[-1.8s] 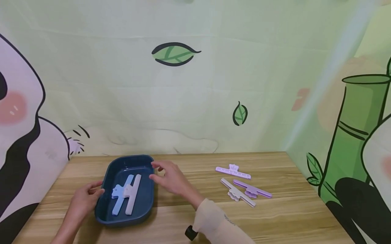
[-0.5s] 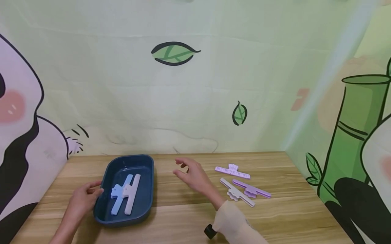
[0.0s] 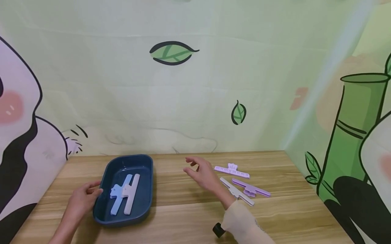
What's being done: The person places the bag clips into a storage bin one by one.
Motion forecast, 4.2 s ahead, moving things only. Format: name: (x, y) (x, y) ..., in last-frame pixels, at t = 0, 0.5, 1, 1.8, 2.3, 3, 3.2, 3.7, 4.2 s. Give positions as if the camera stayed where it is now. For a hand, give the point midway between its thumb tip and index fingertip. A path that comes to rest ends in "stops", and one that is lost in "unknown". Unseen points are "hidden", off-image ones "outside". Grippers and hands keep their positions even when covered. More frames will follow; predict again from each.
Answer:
right hand: (183, 160) (195, 159) (206, 158) (223, 159) (232, 160) (234, 164) (233, 166) (228, 173) (227, 180)

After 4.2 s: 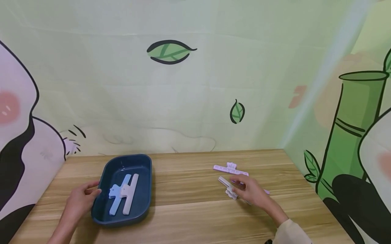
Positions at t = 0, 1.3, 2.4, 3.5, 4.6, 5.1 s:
white bag clip: (233, 190) (233, 190) (233, 190) (236, 185) (242, 180) (245, 177)
right hand: (226, 180) (226, 187) (225, 186) (229, 175) (234, 170) (238, 166)

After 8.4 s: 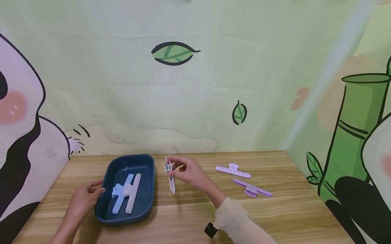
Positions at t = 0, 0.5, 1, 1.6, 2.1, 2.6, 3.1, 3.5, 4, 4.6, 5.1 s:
white bag clip: (169, 173) (153, 174) (139, 179) (131, 180) (130, 180) (132, 182) (138, 187) (145, 191) stops
right hand: (168, 163) (152, 164) (139, 167) (133, 167) (132, 166) (133, 170) (137, 175) (141, 176) (143, 174) (158, 168) (173, 164)

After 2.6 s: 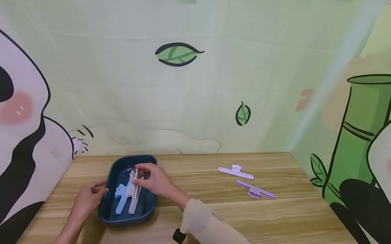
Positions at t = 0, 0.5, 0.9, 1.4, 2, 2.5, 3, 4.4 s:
white bag clip: (135, 183) (141, 187) (148, 191) stops
right hand: (137, 170) (141, 176) (144, 177) (146, 175) (161, 169) (176, 165) (193, 160) (235, 160)

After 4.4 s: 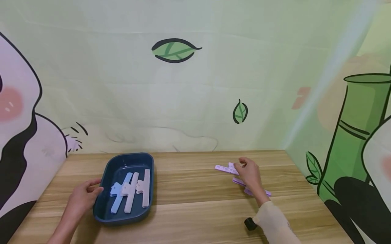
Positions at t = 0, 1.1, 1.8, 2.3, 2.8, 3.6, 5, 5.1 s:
light lavender bag clip: (232, 169) (232, 169) (232, 169) (231, 169) (231, 169) (232, 170) (237, 160) (237, 159)

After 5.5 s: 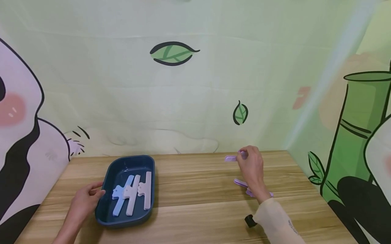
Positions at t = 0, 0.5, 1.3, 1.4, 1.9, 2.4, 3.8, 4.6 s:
light lavender bag clip: (239, 157) (241, 153) (239, 153) (239, 153) (233, 155) (224, 159) (191, 166) (169, 173)
right hand: (234, 151) (235, 148) (233, 147) (233, 147) (227, 149) (219, 151) (187, 158) (166, 164)

